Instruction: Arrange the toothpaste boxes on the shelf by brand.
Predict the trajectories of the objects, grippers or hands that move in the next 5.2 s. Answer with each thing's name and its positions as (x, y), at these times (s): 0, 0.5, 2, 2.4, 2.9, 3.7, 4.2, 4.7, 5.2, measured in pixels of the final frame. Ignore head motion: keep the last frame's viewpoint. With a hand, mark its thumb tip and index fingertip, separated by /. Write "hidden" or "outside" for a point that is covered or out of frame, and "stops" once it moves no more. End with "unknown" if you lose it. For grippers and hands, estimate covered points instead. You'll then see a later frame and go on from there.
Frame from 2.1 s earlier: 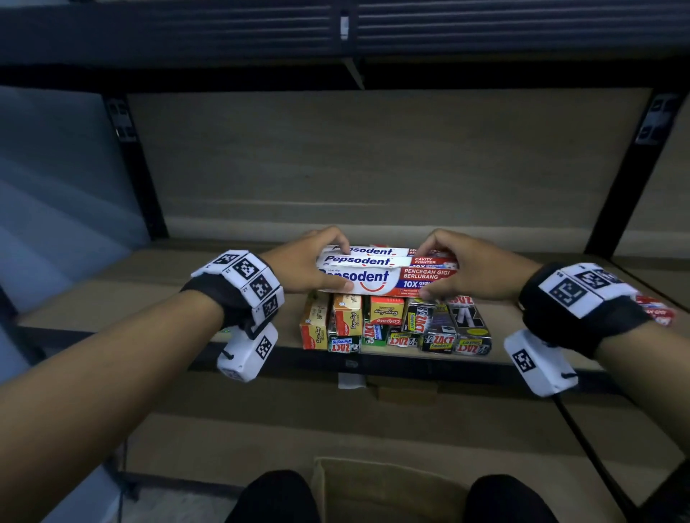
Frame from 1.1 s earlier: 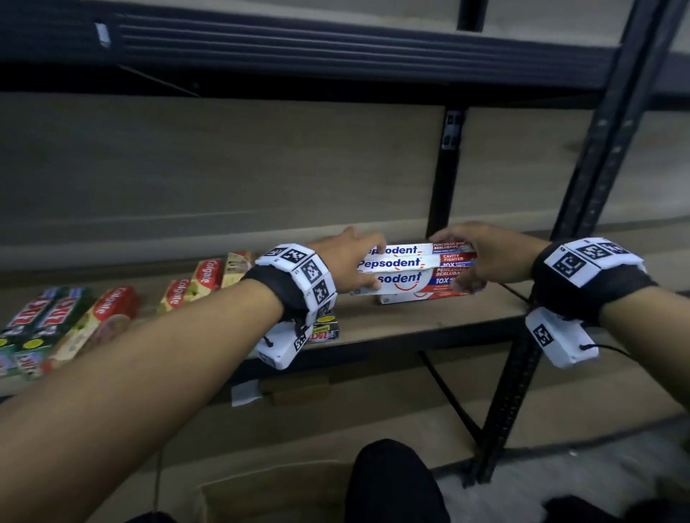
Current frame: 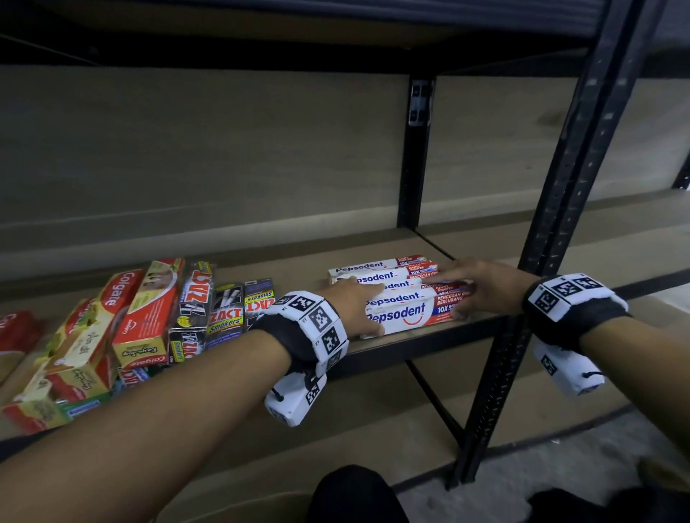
bunch of white Pepsodent boxes: (415, 306) (404, 305) (360, 316) stops
red and yellow Colgate box: (99, 332) (99, 332) (50, 341) (14, 345) outside outside outside outside outside
red and yellow Colgate box: (149, 313) (149, 313) (110, 326) (85, 327) outside outside outside outside outside
red and yellow Colgate box: (52, 364) (52, 364) (52, 364) (52, 364) (52, 364) (52, 364) (52, 364) (52, 364) (21, 379)
black Zact Smokers box: (194, 302) (194, 302) (194, 302) (194, 302) (194, 302) (194, 302) (194, 302) (194, 302) (115, 316)
left hand: (384, 327)/(381, 280) (380, 327)/(375, 280) (101, 405)/(109, 316) (85, 384)/(83, 330) outside outside outside outside (12, 405)/(13, 355)
right hand: (455, 313)/(425, 279) (425, 308)/(413, 275) (123, 383)/(108, 313) (111, 366)/(94, 322) (43, 326)/(55, 286) outside outside outside (76, 340)/(64, 312)

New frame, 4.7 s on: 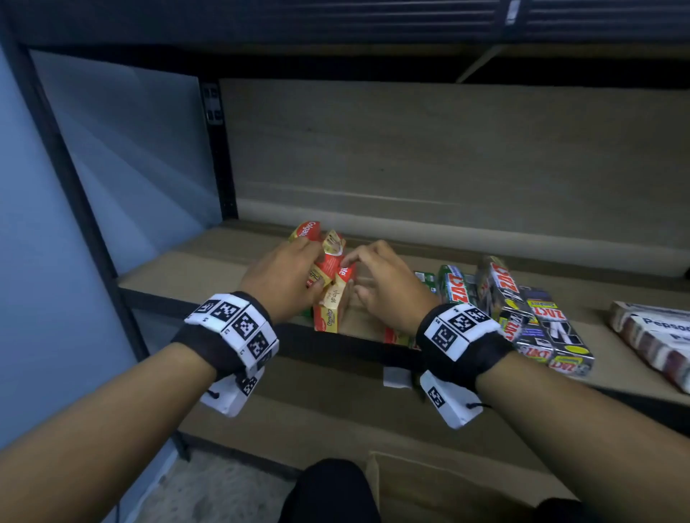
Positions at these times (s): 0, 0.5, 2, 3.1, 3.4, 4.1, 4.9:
red and yellow Colgate box: (397, 335) (402, 306) (365, 264) (274, 244) (271, 274) stops
black Zact Smokers box: (502, 293) (467, 286) (426, 269) (344, 257) (349, 259) (387, 293) (387, 293)
green Zact box: (427, 281) (427, 281) (427, 281) (427, 281) (427, 281) (427, 294) (428, 308)
green Zact box: (454, 287) (454, 287) (454, 287) (454, 287) (454, 287) (454, 287) (464, 301)
left hand: (326, 282)/(323, 257) (409, 321)/(406, 287) (351, 293)/(362, 254) (285, 284)/(297, 251) (303, 280)/(308, 253) (386, 322)/(386, 301) (437, 366)/(434, 321)
right hand: (353, 287)/(343, 264) (450, 292)/(446, 269) (421, 292)/(437, 262) (327, 289)/(332, 262) (331, 291)/(336, 259) (397, 305)/(385, 269) (450, 345)/(443, 312)

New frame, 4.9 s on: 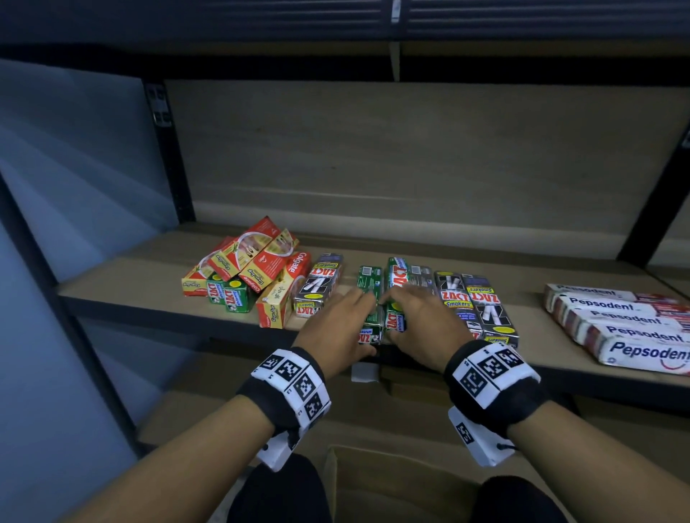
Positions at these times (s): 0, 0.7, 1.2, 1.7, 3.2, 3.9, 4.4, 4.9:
green Zact box: (370, 299) (338, 289) (259, 232) (226, 238) (265, 250) stops
green Zact box: (397, 289) (373, 293) (299, 256) (279, 254) (297, 253) stops
black Zact Smokers box: (424, 280) (424, 280) (424, 280) (424, 280) hidden (426, 300) (419, 299) (378, 293)
black Zact Smokers box: (456, 300) (456, 300) (456, 300) (456, 300) (456, 300) (457, 306) (454, 305) (412, 302)
left hand: (376, 354)/(372, 310) (342, 317)/(345, 290) (265, 261)/(260, 239) (225, 271)/(227, 250) (331, 275)/(339, 255) (450, 354)/(450, 307) (434, 345)/(434, 312) (384, 335)/(386, 309)
right hand: (388, 333)/(382, 301) (362, 317)/(359, 278) (296, 281)/(291, 242) (276, 286)/(260, 253) (363, 289)/(358, 257) (459, 351)/(463, 314) (457, 349)/(452, 313) (412, 343)/(403, 311)

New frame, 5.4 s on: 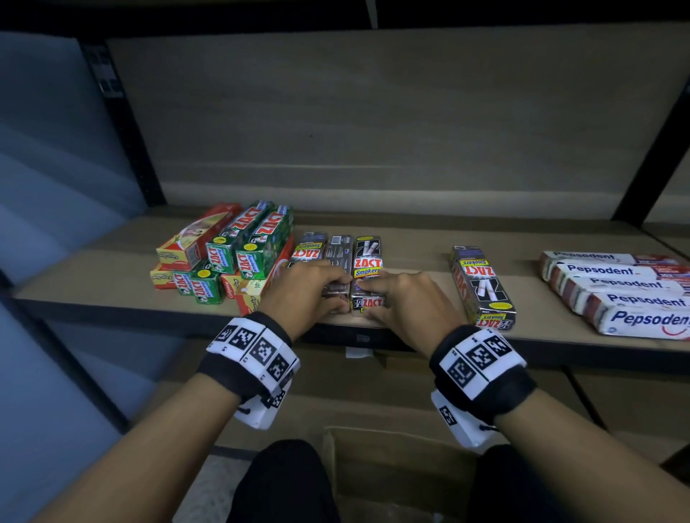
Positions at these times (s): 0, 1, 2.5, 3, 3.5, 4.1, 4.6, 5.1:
black Zact Smokers box: (337, 267) (348, 249) stops
black Zact Smokers box: (368, 272) (384, 275) (436, 291) (425, 299) (471, 290) (471, 284) (493, 275) (507, 275)
black Zact Smokers box: (482, 286) (478, 276) (475, 264) (460, 271) (466, 263) (473, 258) (494, 251) (508, 251)
left hand: (348, 311)/(349, 284) (369, 319)/(389, 275) (394, 294)/(412, 261) (388, 301)/(403, 266) (427, 291)/(436, 249) (430, 295)/(421, 256) (454, 290)/(436, 251) (468, 292)/(448, 253)
right hand: (365, 314)/(357, 282) (463, 310)/(475, 281) (483, 294)/(501, 262) (495, 289)/(489, 264) (478, 277)/(486, 264) (510, 306)/(485, 262) (537, 287)/(498, 248) (550, 287)/(511, 248)

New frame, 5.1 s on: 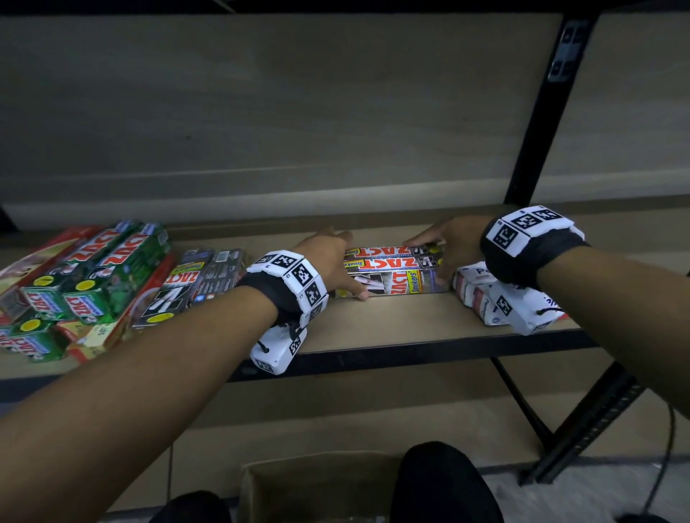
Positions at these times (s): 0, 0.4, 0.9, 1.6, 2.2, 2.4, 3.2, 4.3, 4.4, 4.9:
black Zact Smokers box: (175, 288) (175, 288) (175, 288) (134, 294) (173, 364) (178, 373) (217, 346) (225, 357) (225, 361) (242, 353)
black Zact Smokers box: (218, 277) (218, 277) (201, 290) (184, 312) (248, 348) (255, 348) (271, 255) (308, 304) (306, 310) (299, 301)
black Zact Smokers box: (395, 278) (378, 286) (373, 295) (360, 315) stops
black Zact Smokers box: (392, 253) (377, 255) (380, 256) stops
left hand: (365, 298)/(344, 258) (339, 301)/(325, 263) (239, 331)/(221, 275) (204, 381)/(205, 303) (208, 381)/(225, 339) (214, 387)/(228, 339) (210, 336)/(238, 301) (234, 351)/(226, 312) (230, 347)/(226, 312) (251, 344)/(259, 266)
right hand: (442, 282)/(406, 245) (414, 280)/(395, 248) (292, 294)/(274, 270) (228, 356)/(212, 305) (298, 373)/(266, 341) (300, 362)/(273, 324) (273, 277)/(282, 241) (296, 295)/(292, 281) (299, 289)/(294, 280) (312, 338)/(329, 298)

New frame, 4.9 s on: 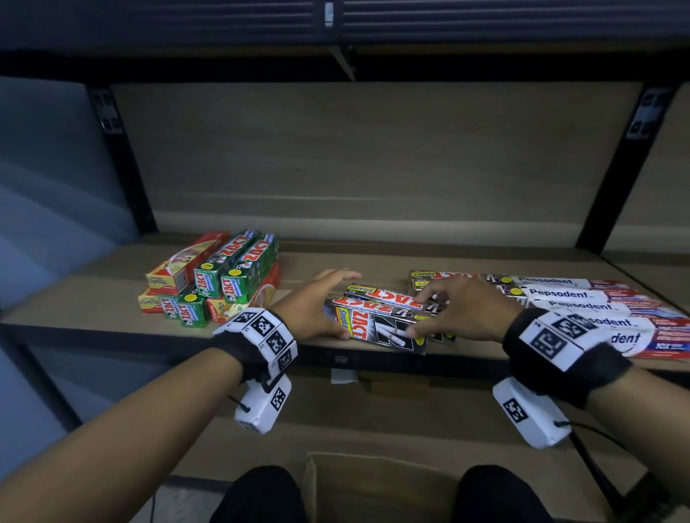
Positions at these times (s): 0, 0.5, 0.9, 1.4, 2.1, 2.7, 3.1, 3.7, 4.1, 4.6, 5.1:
black Zact Smokers box: (375, 325) (420, 327) (468, 334) (508, 336) (504, 330) (454, 324) (454, 324) (454, 324) (454, 324) hidden hidden
green Zact box: (224, 262) (224, 262) (224, 262) (224, 262) (224, 262) (224, 262) (234, 243) (231, 246) (234, 258) (244, 258) (264, 257)
green Zact box: (250, 267) (250, 267) (250, 267) (250, 267) (250, 267) (250, 267) (262, 258) (251, 263) (259, 282) (327, 291) (344, 290)
black Zact Smokers box: (397, 303) (422, 304) (462, 306) (488, 306) (485, 303) (479, 303) stops
left hand: (348, 335)/(360, 274) (382, 336)/(391, 285) (423, 337)/(425, 289) (461, 340)/(455, 295) (458, 332)/(451, 292) (340, 302)/(337, 284) (253, 284)/(247, 263) (209, 266)/(219, 257) (222, 290)/(217, 262) (230, 273)/(224, 253) (238, 269)/(233, 250)
right hand: (405, 334)/(416, 306) (447, 348)/(434, 303) (490, 346)/(469, 304) (527, 343)/(496, 303) (520, 338)/(499, 297) (400, 307)/(388, 288) (269, 292)/(264, 256) (235, 266)/(227, 251) (243, 266)/(252, 262) (341, 285)/(321, 270) (353, 284)/(341, 256)

